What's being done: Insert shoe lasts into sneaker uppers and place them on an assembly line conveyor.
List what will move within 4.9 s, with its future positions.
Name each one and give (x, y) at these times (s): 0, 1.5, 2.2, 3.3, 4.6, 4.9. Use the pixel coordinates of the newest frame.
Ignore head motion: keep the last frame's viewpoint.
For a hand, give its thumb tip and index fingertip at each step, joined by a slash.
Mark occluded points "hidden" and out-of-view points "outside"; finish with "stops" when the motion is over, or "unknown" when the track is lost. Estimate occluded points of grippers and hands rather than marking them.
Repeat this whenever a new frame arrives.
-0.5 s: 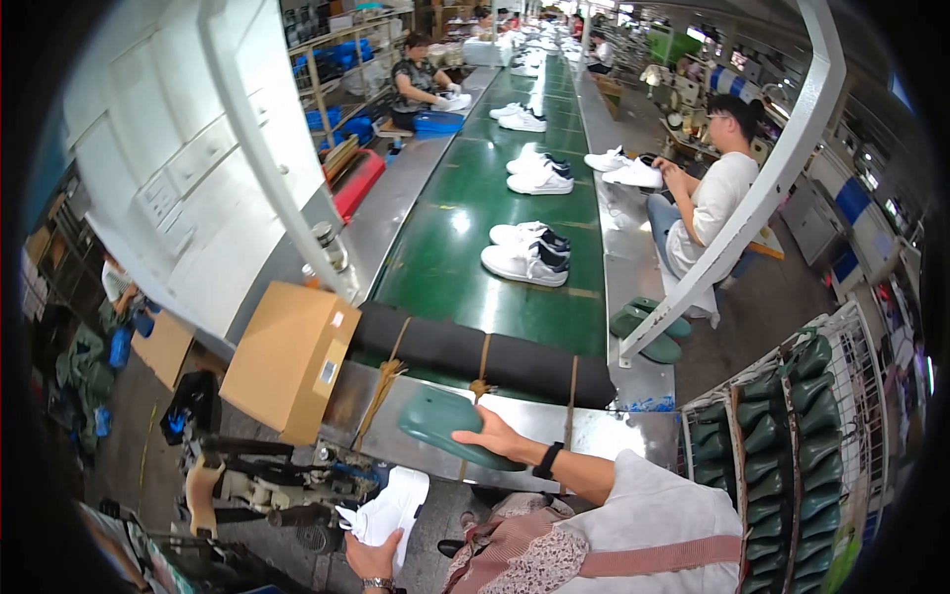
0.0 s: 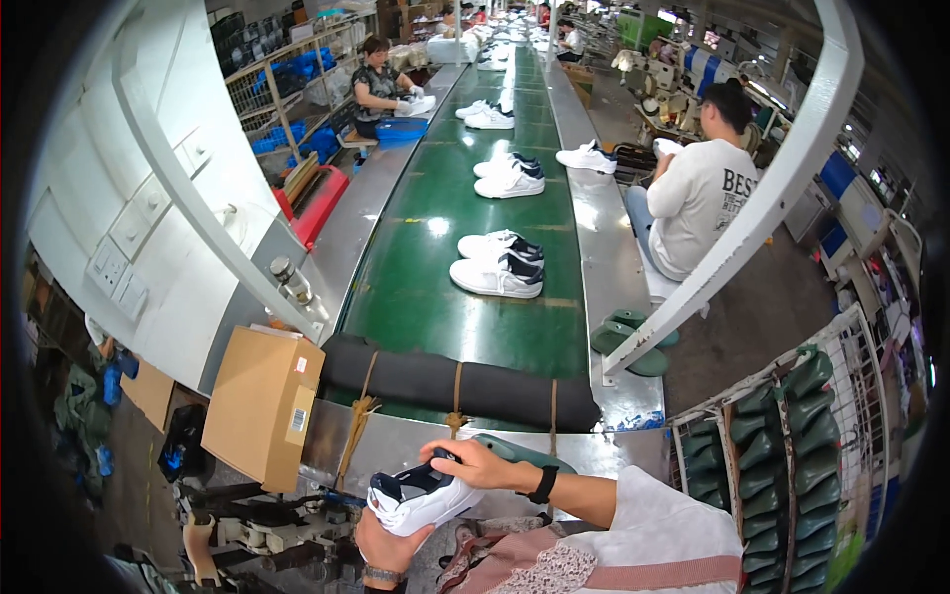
white sneaker with navy heel: (422, 497) (392, 447) stops
left hand: (433, 530)/(382, 500) outside outside outside outside outside
right hand: (436, 465)/(423, 455) (365, 567)/(354, 561) (450, 568)/(450, 562) (466, 559)/(467, 553) (513, 572)/(514, 565) (434, 543)/(437, 535)

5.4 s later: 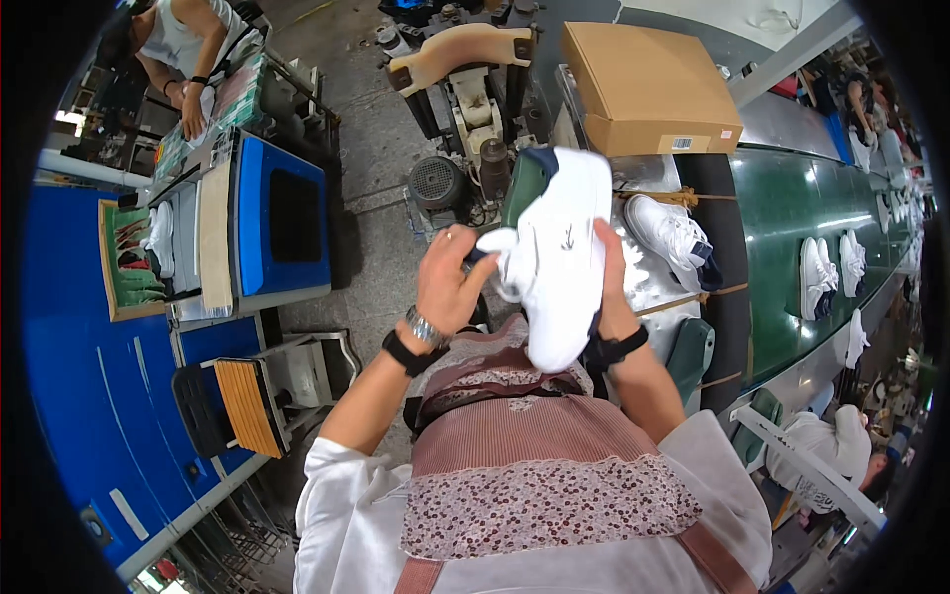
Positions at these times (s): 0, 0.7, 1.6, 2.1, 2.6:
white sneaker with navy heel: (558, 260) (539, 185) (526, 203) (492, 253) (433, 333)
green shoe last: (524, 187) hidden hidden (502, 138) (494, 213)
left hand: (492, 258)/(479, 248) (517, 201)/(526, 198) (483, 193)/(538, 182) (442, 248)/(504, 247) (416, 344)/(414, 312)
right hand: (600, 215)/(561, 200) (483, 180)/(520, 90) (486, 203)/(537, 121) (548, 230)/(586, 197) (479, 239)/(515, 168)

